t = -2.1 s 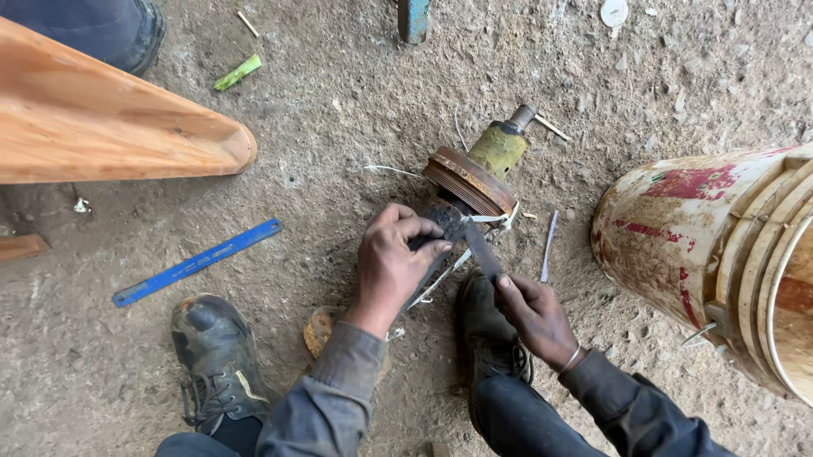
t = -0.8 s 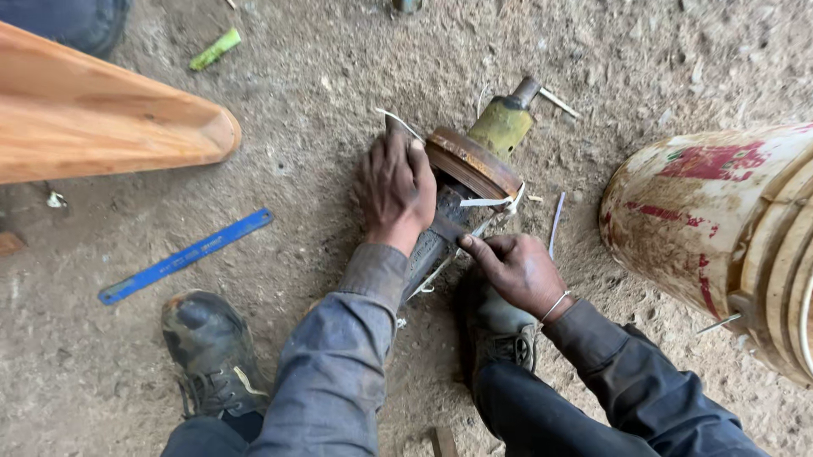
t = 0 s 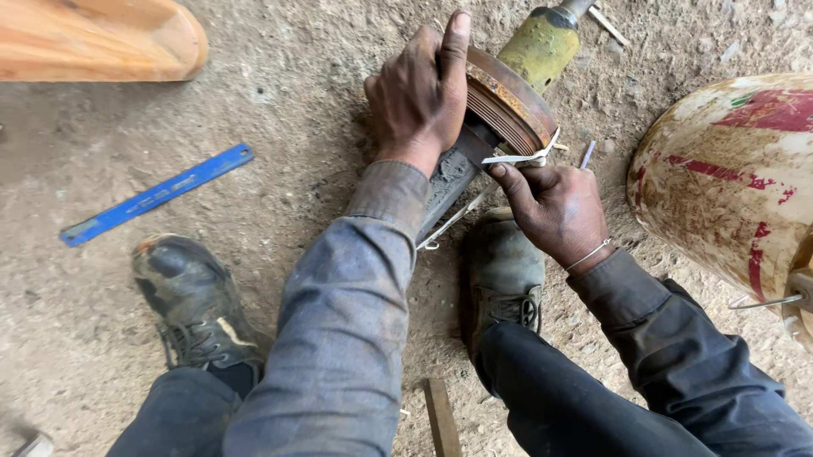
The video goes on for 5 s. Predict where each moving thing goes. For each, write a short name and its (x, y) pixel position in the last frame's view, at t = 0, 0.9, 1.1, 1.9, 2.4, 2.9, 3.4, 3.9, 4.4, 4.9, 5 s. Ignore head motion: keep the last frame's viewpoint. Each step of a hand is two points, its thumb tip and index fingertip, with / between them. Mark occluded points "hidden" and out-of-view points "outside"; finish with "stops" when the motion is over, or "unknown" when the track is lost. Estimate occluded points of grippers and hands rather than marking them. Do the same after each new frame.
metal knife: (488, 160) (482, 183) (484, 174) (496, 163) (474, 195) (478, 190) (487, 181) (488, 165) (504, 181) (530, 199) (528, 191)
left hand: outside/(453, 56) (421, 44)/(414, 65) (421, 38)/(422, 67) outside/(429, 7) (431, 42)/(396, 7) (433, 35)/outside (424, 21)/outside (402, 12)/(386, 3) (398, 38)/(394, 66) (429, 250)/(380, 210) (432, 252)/(379, 204)
right hand: (495, 172)/(515, 192) (489, 192)/(503, 204) (493, 185)/(520, 205) (498, 175)/(510, 202) (476, 202)/(488, 219) (481, 195)/(488, 214) (487, 182)/(507, 223) (493, 173)/(520, 217) (517, 191)/(532, 235) (551, 199)/(552, 247) (541, 199)/(544, 244)

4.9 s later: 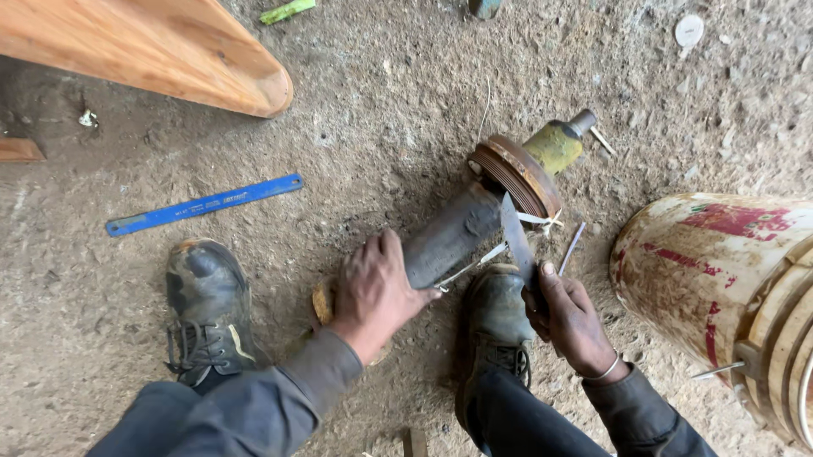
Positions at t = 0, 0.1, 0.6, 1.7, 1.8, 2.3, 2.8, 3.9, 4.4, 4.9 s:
metal knife: (526, 265) (525, 258) (516, 251) (484, 260) (481, 263) (464, 274) (452, 297) (436, 295) (452, 288) (489, 268)
left hand: (431, 298)/(393, 255) (433, 300)/(393, 249) (462, 167)/(423, 155) (458, 163)/(449, 203) (455, 166)/(446, 205) (427, 184)/(422, 219) (397, 215)/(393, 226) (410, 181)/(413, 211) (435, 162)/(441, 188) (482, 137)/(478, 161)
right hand: (544, 268)/(541, 310) (535, 266)/(534, 307) (519, 262)/(520, 244) (479, 269)/(495, 273) (474, 272)/(491, 275) (460, 286)/(477, 286) (447, 311)/(463, 296) (439, 300)/(455, 304) (453, 292)/(473, 299) (491, 278)/(504, 285)

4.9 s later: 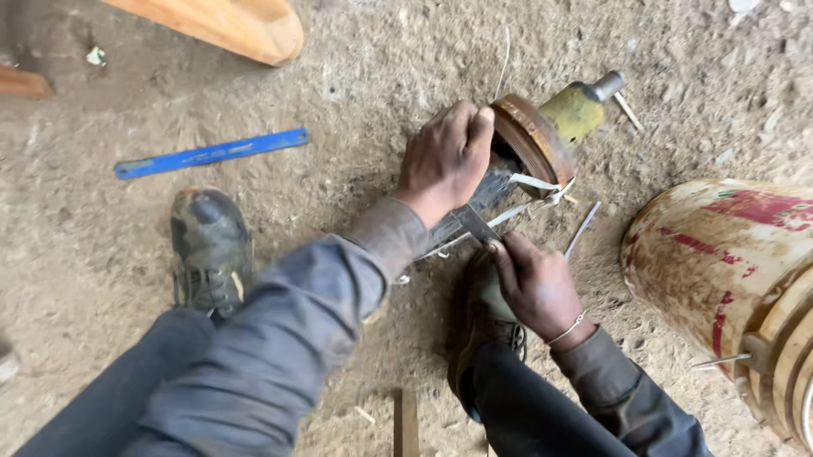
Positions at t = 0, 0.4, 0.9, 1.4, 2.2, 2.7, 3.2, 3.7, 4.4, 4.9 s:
metal knife: (488, 237) (415, 267) (432, 269) (436, 257) (486, 244) (412, 270) (414, 260) (448, 246) (486, 223) (500, 216)
rusty metal rotor shaft with yellow end: (473, 203) (473, 203) (473, 203) (473, 203) (430, 217) (443, 213) (443, 212) (440, 214) (432, 219) (434, 218)
left hand: (491, 97)/(487, 124) (411, 152)/(411, 158) (409, 162)/(413, 143) (377, 280)/(329, 223) (383, 284)/(357, 264) (386, 281)/(360, 244) (379, 281)/(362, 249) (392, 282)/(362, 244) stops
right hand: (490, 249)/(503, 257) (418, 275)/(431, 283) (435, 276)/(451, 283) (440, 266)/(453, 278) (488, 253)/(490, 273) (409, 279)/(420, 288) (413, 263)/(436, 288) (446, 250)/(467, 277) (484, 226)/(499, 269) (499, 215)/(513, 262)

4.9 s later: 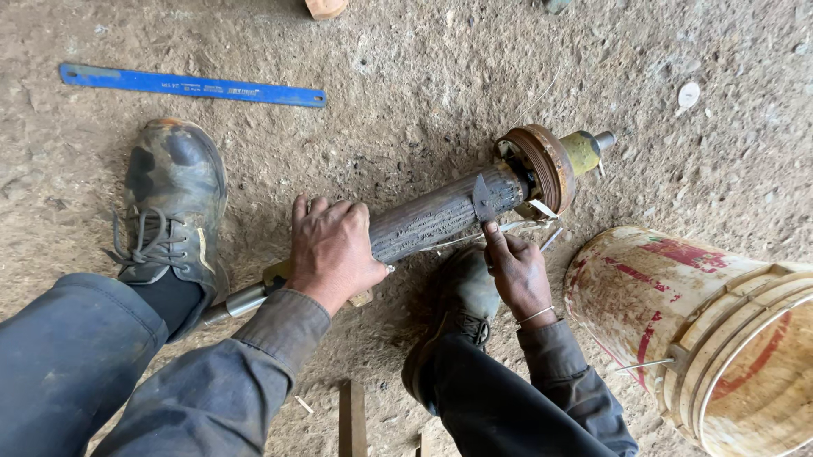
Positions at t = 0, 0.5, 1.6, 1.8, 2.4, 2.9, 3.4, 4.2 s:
metal knife: (489, 225) (495, 222) (503, 213) (507, 211) (528, 222) (504, 203) (487, 211) (455, 225)
right hand: (490, 224)/(491, 267) (498, 220)/(496, 260) (508, 208)/(504, 250) (510, 206)/(506, 247) (526, 220)/(510, 243) (496, 233)/(508, 192) (480, 251)/(488, 203) (458, 263)/(455, 217)

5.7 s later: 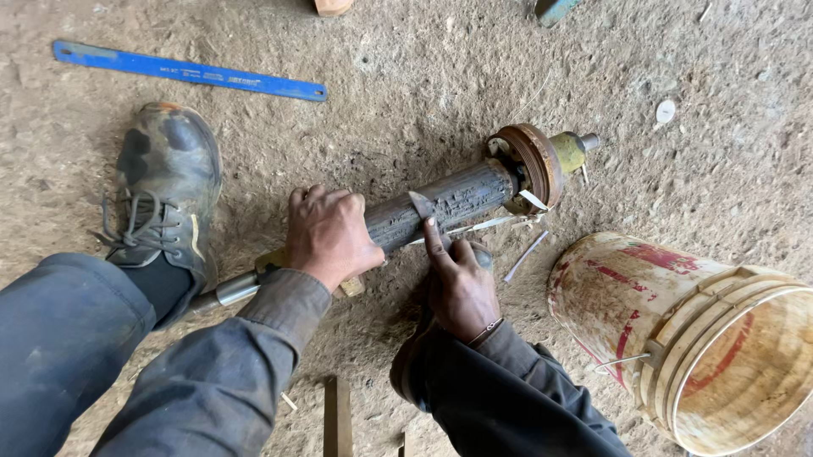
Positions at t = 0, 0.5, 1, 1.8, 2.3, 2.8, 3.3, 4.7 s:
metal knife: (433, 226) (438, 244) (443, 225) (479, 218) (492, 276) (480, 281) (481, 279) (491, 285)
left hand: (369, 248)/(349, 227) (369, 247)/(348, 224) (369, 254)/(343, 223) (373, 257)/(346, 228) (459, 239)/(479, 191) (400, 276)/(407, 221) (464, 251)/(470, 183) (398, 177)/(391, 170)
right hand: (436, 269)/(429, 222) (444, 266)/(442, 224) (442, 226)/(453, 255) (485, 216)/(476, 247) (495, 280)/(484, 306) (482, 279)/(468, 309) (482, 277)/(466, 311) (490, 287)/(475, 306)

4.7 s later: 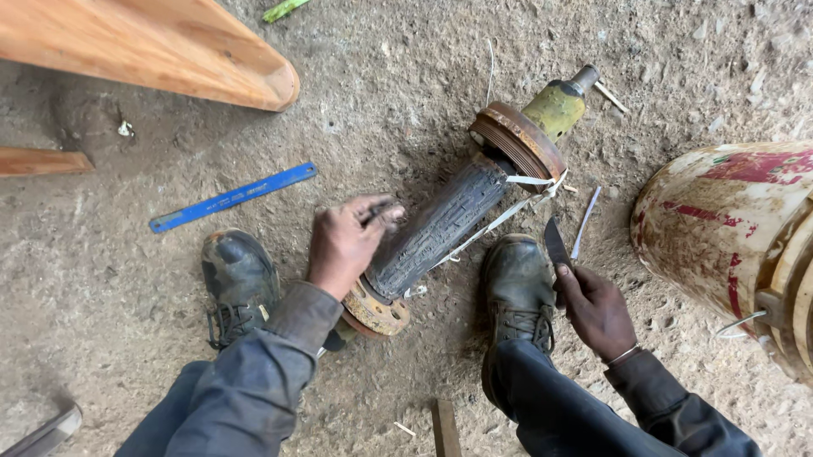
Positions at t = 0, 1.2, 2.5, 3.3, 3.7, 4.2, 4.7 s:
metal knife: (563, 264) (587, 272) stops
left hand: (398, 206)/(393, 200) (426, 279)/(394, 232) (352, 244)/(356, 236) (374, 255)/(356, 237) (422, 288)/(386, 238) (426, 286)/(393, 234) (428, 286)/(398, 232)
right hand: (560, 268)/(555, 292) (514, 286)/(505, 284) (497, 268)/(498, 287) (488, 275)/(489, 270) (505, 270)/(499, 277) (483, 243)/(485, 232) (460, 242)/(458, 228)

